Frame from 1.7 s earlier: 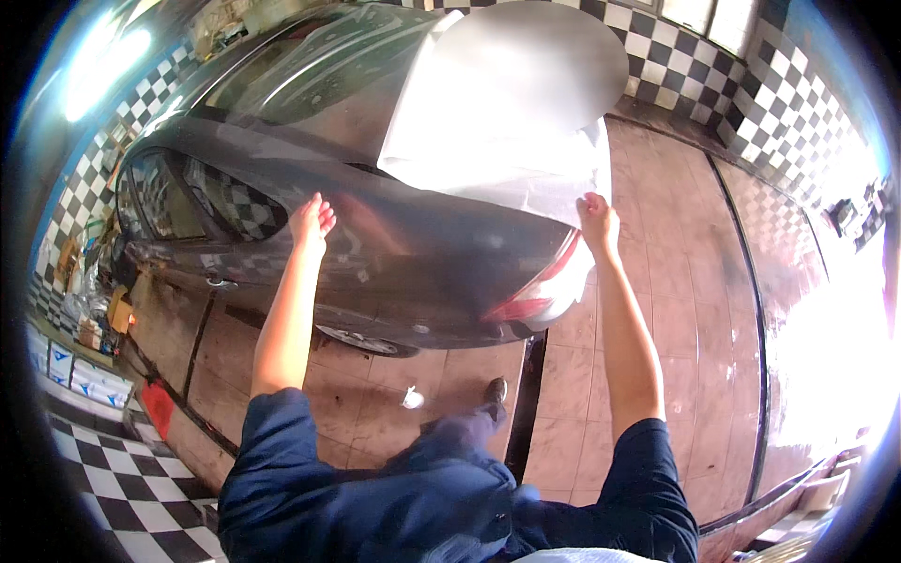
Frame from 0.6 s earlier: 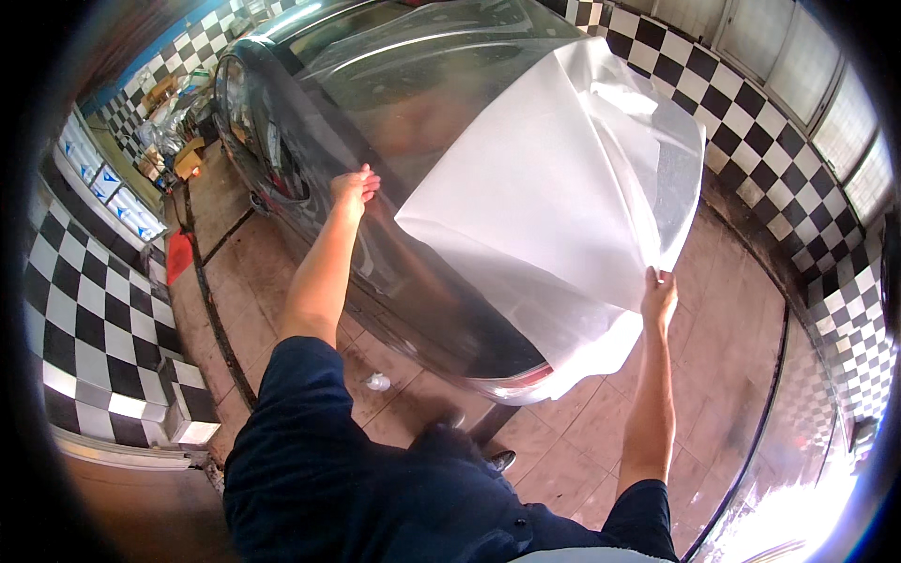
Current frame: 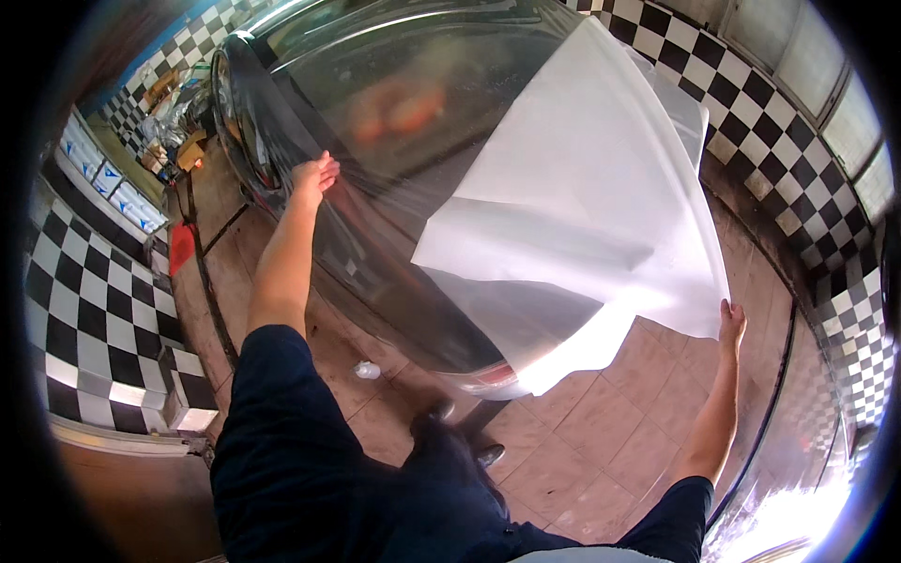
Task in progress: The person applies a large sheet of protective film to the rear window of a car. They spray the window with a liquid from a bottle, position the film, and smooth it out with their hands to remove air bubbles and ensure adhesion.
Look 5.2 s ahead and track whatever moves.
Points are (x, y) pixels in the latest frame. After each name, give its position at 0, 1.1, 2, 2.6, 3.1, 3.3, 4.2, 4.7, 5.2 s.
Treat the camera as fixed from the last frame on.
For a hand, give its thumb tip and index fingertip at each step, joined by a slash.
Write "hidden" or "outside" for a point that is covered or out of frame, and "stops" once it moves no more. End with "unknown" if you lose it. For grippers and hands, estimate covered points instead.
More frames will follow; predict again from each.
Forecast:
white backing sheet: (577, 204) (598, 219) (716, 260) (759, 240) (779, 209) (740, 193) (681, 182) (683, 153) (690, 129)
clear protective film: (422, 106) (449, 116) (617, 112) (394, 60) stops
left hand: (327, 150)/(329, 158) (362, 201)/(355, 208) (595, 259)/(572, 241) (739, 248)/(736, 240) (779, 241)/(776, 243) (785, 244)/(785, 246) (686, 190)/(676, 188) (688, 186)/(680, 185) (726, 180)/(721, 179)
right hand: (723, 296)/(725, 305) (749, 303)/(749, 317) (750, 342)/(749, 346) (753, 348)/(753, 345) (732, 159)/(708, 168) (710, 118)/(685, 129) (709, 117)/(706, 122) (701, 138)/(695, 143) (714, 133)/(708, 139)

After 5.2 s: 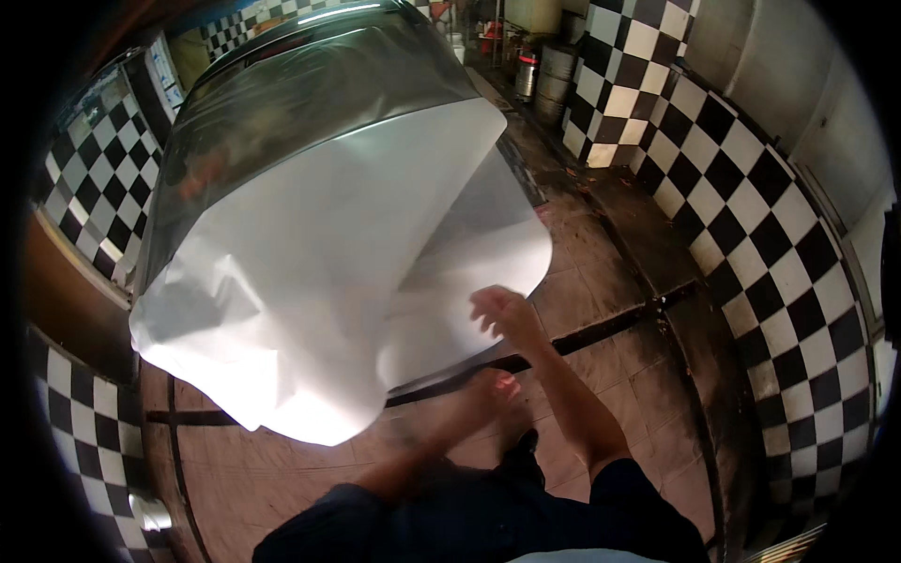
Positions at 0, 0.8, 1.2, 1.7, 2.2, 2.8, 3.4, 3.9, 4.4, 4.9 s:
white backing sheet: (331, 267) (372, 224) (390, 198) (400, 190) (388, 252) (357, 329) (364, 306) (375, 316) (364, 319) (364, 338)
clear protective film: (310, 99) (372, 83) (369, 90) (357, 95) (359, 124) (355, 157) (340, 137) (347, 157) (338, 146) (322, 146)
left hand: (515, 386)/(511, 380) (493, 163)/(487, 144) (475, 161)/(469, 152) (468, 168)/(469, 164) (452, 315)/(450, 310) (432, 448)/(434, 448) (294, 351)/(252, 343) (213, 388)/(210, 404) (229, 419)/(229, 432) (284, 479)/(288, 491)
right hand: (478, 293)/(474, 301) (508, 114)/(509, 121) (451, 103)/(455, 108) (446, 107)/(448, 109) (444, 105)/(446, 109) (447, 100)/(449, 103) (509, 117)/(507, 122) (488, 148)/(494, 147) (486, 148)/(482, 146) (493, 146)/(490, 143)

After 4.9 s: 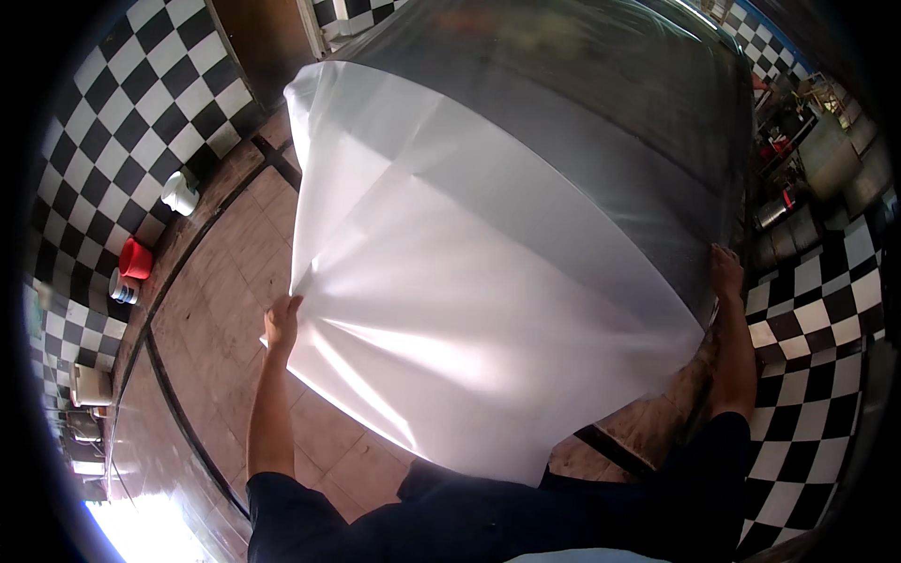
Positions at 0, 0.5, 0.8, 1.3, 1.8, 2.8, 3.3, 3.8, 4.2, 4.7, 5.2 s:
white backing sheet: (472, 274) (451, 266) (464, 270) (485, 286) (500, 279) (500, 283) (500, 286) (508, 296) (532, 309) (527, 293) (490, 293)
clear protective film: (591, 99) (597, 123) (577, 132) (567, 163) (579, 165) (632, 186) (641, 188) (639, 180) (613, 178) (565, 163) (587, 170)
left hand: (295, 299)/(288, 308) (309, 340)/(306, 345) (309, 332)/(307, 332) (485, 394)/(483, 393) (580, 367)/(603, 364) (566, 376)/(582, 383) (561, 376)/(579, 376) (592, 359)/(618, 359) (660, 373)/(647, 369) (654, 352)/(647, 345) (523, 396)/(521, 394)
right hand: (714, 251)/(714, 244) (723, 255)/(726, 250) (726, 257)/(730, 251) (702, 300)/(704, 297) (677, 314)/(683, 312) (678, 307)/(690, 300) (678, 305)/(690, 298) (678, 305)/(690, 298) (675, 306)/(686, 301) stops

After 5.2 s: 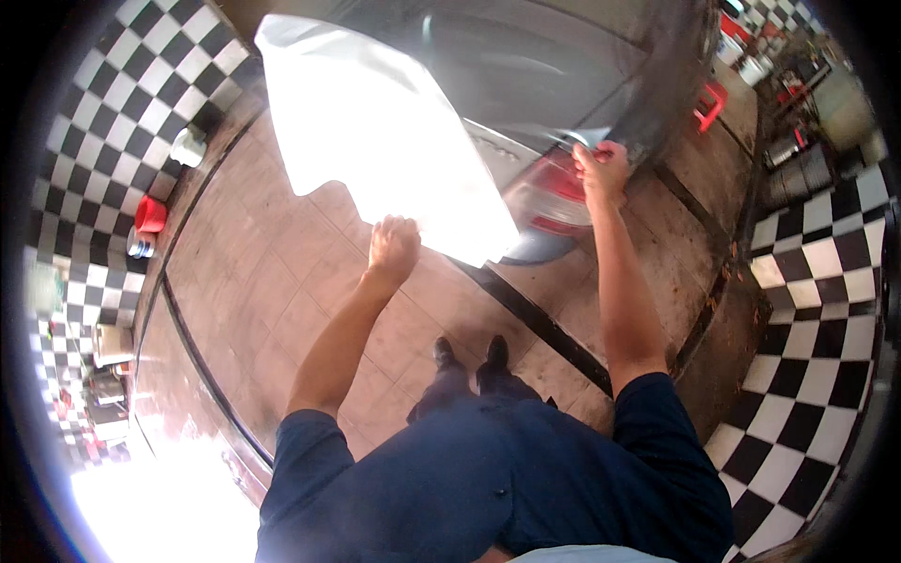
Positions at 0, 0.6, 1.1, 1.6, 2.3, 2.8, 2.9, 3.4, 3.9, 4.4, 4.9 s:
white backing sheet: (380, 141) (349, 171) (333, 148) (310, 117) (302, 96) (295, 91) (295, 92) (290, 102) (280, 86) (274, 70) (292, 66)
clear protective film: (535, 63) (525, 53) (520, 45) (520, 45) (520, 45) (520, 47) (525, 43) (521, 32) stops
left hand: (414, 238)/(411, 235) (321, 304)/(318, 301) (369, 332)/(367, 326) (357, 288)/(366, 282) (339, 64)/(334, 81) (322, 91)/(319, 108) (314, 105)/(310, 121) (299, 129)/(298, 144) (295, 129)/(298, 138) (299, 31)/(297, 39) (304, 44)/(308, 47)
right hand: (578, 146)/(597, 144) (609, 148)/(627, 148) (479, 155)/(500, 143) (340, 152)/(344, 150) (339, 157)/(346, 157) (400, 58)/(399, 52) (402, 61)/(401, 54) (336, 59)/(341, 49) (300, 62)/(301, 57) (284, 61)/(285, 56) (284, 27)/(291, 24)

